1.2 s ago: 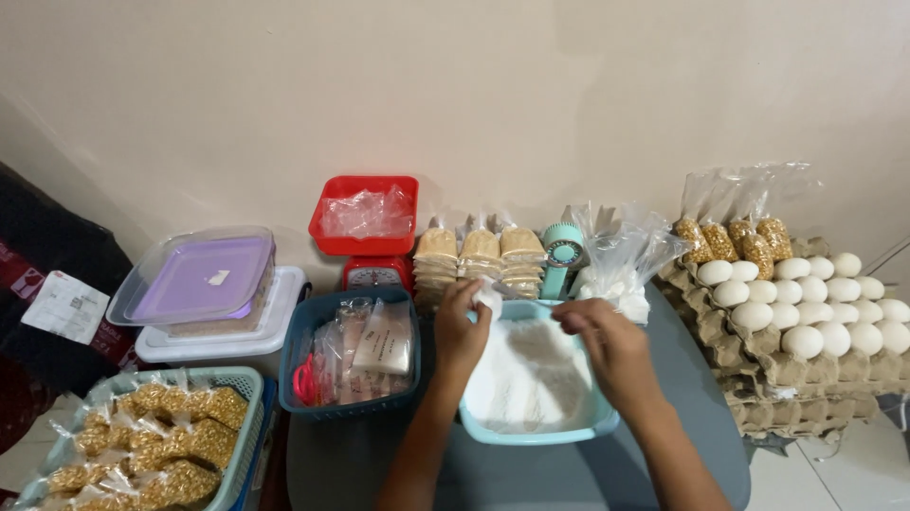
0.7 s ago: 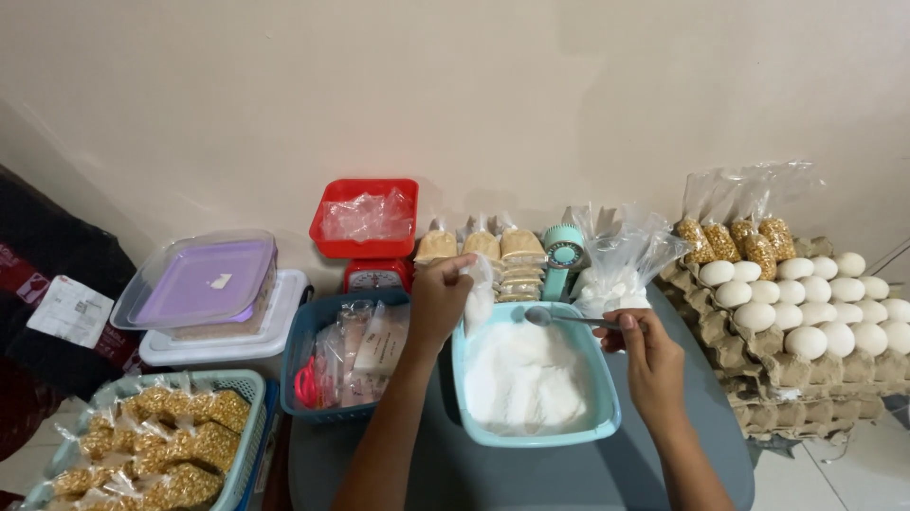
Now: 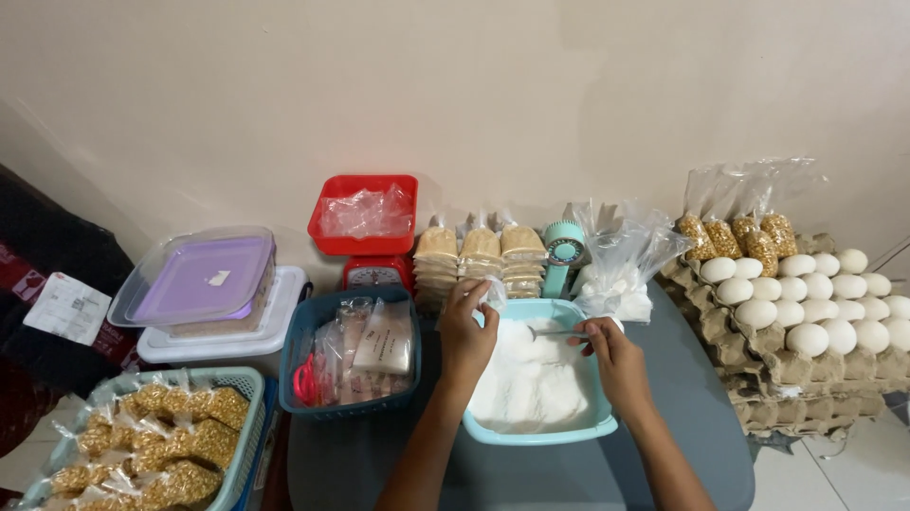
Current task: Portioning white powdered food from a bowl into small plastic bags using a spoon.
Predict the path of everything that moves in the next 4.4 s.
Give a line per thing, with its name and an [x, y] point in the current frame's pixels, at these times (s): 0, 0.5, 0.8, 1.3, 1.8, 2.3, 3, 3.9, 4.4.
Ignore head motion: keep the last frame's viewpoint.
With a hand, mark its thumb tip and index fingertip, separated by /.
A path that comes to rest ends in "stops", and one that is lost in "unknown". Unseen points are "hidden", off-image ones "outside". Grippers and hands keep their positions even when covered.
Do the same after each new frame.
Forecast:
metal spoon: [557, 334] [559, 337] [563, 336] [573, 334] [569, 314] [542, 303] [570, 307] [546, 344] [558, 344]
right hand: [591, 324]/[578, 332] [600, 324]/[582, 333] [622, 326]/[599, 332] [639, 325]/[616, 332] [645, 307]/[620, 311] [596, 294]/[577, 303] [640, 305]/[616, 311] [577, 332]/[563, 342] [612, 329]/[592, 337]

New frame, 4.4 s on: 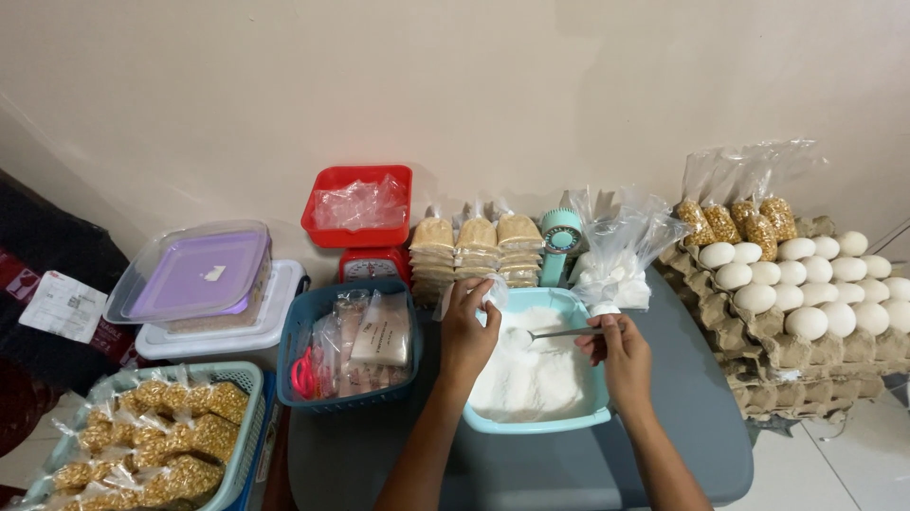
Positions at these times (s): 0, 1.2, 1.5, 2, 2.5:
metal spoon: [556, 334] [561, 333] [568, 314] [511, 270] [600, 293]
small clear plastic bag: [492, 294] [491, 295] [492, 295] [485, 280] [488, 275]
left hand: [487, 303]/[491, 281] [486, 304]/[491, 281] [489, 303]/[494, 281] [483, 280]/[488, 260] [479, 262]/[488, 245]
right hand: [610, 318]/[590, 326] [627, 318]/[603, 325] [642, 302]/[617, 308] [530, 263]/[523, 269] [620, 276]/[609, 281]

